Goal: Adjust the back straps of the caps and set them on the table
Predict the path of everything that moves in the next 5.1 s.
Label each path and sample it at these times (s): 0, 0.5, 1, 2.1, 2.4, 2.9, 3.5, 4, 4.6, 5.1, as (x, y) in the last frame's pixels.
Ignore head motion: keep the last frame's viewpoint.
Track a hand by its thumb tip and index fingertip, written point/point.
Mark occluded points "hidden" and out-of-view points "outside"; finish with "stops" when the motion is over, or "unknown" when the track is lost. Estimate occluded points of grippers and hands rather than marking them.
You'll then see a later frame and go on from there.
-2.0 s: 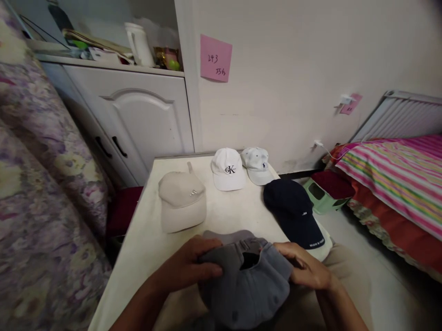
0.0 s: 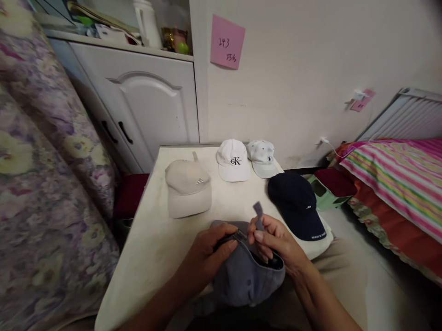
gray Always cap: (246, 267) (243, 268) (242, 271) (239, 266) (236, 267) (235, 270) stops
left hand: (238, 242)/(242, 243) (237, 241)/(243, 229) (240, 239)/(241, 247) (230, 230)/(227, 242) (231, 235)/(229, 244) (235, 235)/(233, 247) (236, 236)/(232, 248) (239, 241)/(235, 251) (239, 241)/(240, 250) (239, 244)/(237, 253)
right hand: (255, 233)/(252, 233) (242, 233)/(246, 233) (243, 230)/(247, 235) (278, 207)/(277, 209) (255, 220)/(256, 228) (243, 224)/(249, 235) (242, 230)/(246, 239) (243, 233)/(244, 237) (245, 229)/(241, 233) (245, 235)/(245, 245)

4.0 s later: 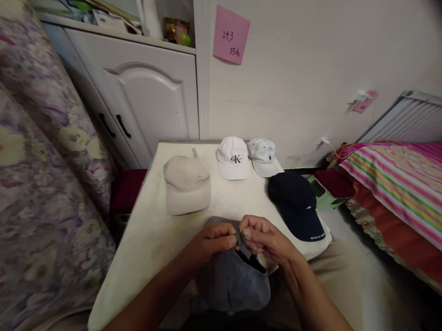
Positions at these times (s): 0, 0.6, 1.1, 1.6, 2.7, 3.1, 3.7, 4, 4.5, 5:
left hand: (238, 240)/(234, 250) (238, 241)/(239, 250) (238, 244)/(236, 253) (239, 244)/(234, 254) (240, 255)/(241, 254) (243, 252)/(245, 255) (244, 249)/(253, 250) (243, 249)/(244, 250) (243, 245)/(243, 240) (244, 248)/(242, 246)
right hand: (243, 232)/(244, 237) (246, 229)/(241, 232) (244, 235)/(244, 244) (245, 237)/(240, 233) (246, 229)/(246, 232) (249, 230)/(249, 234) (251, 228)/(251, 232) (250, 228)/(251, 233) stops

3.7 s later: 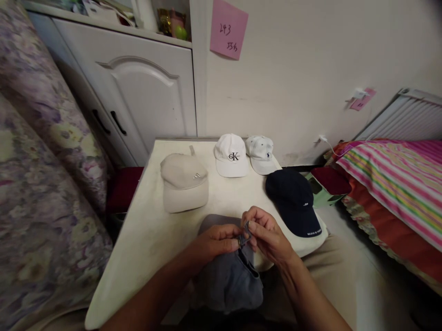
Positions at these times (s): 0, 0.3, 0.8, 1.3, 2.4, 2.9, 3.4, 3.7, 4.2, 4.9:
left hand: (242, 246)/(251, 247) (240, 246)/(241, 247) (240, 242)/(240, 237) (242, 244)/(240, 242) (240, 240)/(240, 243) (240, 240)/(241, 243) (240, 239)/(240, 243) (239, 238)/(239, 242) (236, 234)/(239, 234) (237, 238)/(229, 233)
right hand: (248, 225)/(249, 229) (247, 225)/(248, 230) (242, 228)/(247, 233) (241, 228)/(247, 233) (244, 235)/(245, 240) (242, 235)/(245, 240) (242, 242)/(238, 237) (243, 241)/(237, 237) (237, 248)/(235, 223) (234, 249)/(233, 235)

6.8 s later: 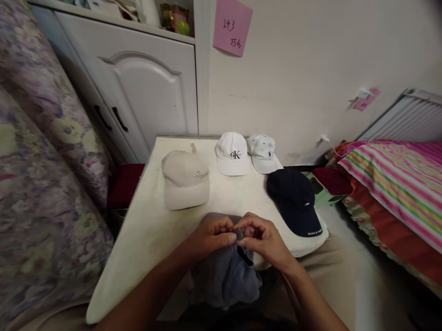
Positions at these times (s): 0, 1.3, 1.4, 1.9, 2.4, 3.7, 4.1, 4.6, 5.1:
gray Always cap: (227, 265) (228, 262) (228, 263) (236, 264) (236, 266) (236, 265) (241, 261) (254, 273) (297, 330)
left hand: (237, 237)/(233, 239) (234, 230)/(234, 239) (232, 226)/(232, 240) (234, 240)/(239, 241) (240, 247)/(245, 243) (243, 255)/(244, 236) (245, 245)/(249, 228) (248, 262)/(248, 252) outside/(266, 305)
right hand: (237, 245)/(237, 231) (254, 234)/(255, 236) (254, 234)/(256, 236) (250, 243)/(249, 241) (243, 245)/(247, 248) (245, 243)/(248, 245) (247, 240)/(252, 246) (270, 248)/(268, 254) (330, 291)/(301, 271)

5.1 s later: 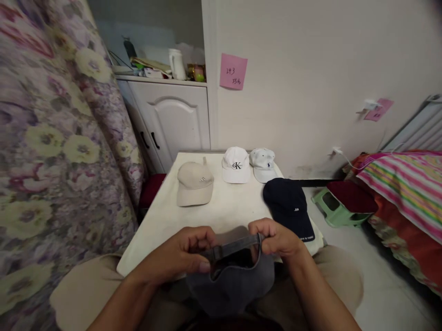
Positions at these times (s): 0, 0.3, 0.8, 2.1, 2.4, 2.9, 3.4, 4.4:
gray Always cap: (231, 273) (240, 283) (245, 249) (240, 239) (240, 239) (239, 232) (238, 229) (237, 227)
left hand: (210, 267)/(215, 255) (203, 248)/(211, 245) (225, 215)/(232, 212) (222, 209)/(229, 208) (226, 203)/(233, 201) (221, 200)/(229, 199) (224, 201)/(228, 196) (219, 205)/(222, 202)
right hand: (262, 254)/(255, 249) (269, 241)/(259, 237) (269, 228)/(257, 236) (246, 210)/(244, 211) (247, 204)/(246, 203) (254, 206)/(252, 207) (251, 202)/(248, 202) (258, 214)/(255, 209)

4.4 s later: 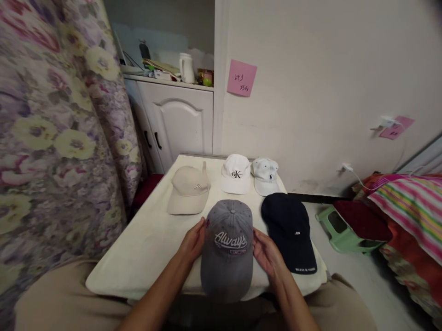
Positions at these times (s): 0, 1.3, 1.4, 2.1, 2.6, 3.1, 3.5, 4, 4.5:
gray Always cap: (228, 247) (232, 221) (232, 223) (234, 229) (233, 229) stops
left hand: (210, 219)/(215, 216) (221, 205)/(222, 198) (221, 207)/(222, 201) unknown
right hand: (253, 233)/(251, 227) (251, 223)/(254, 212) (251, 225)/(253, 215) (254, 233)/(255, 225) (255, 236)/(254, 228) (254, 237)/(253, 230) stops

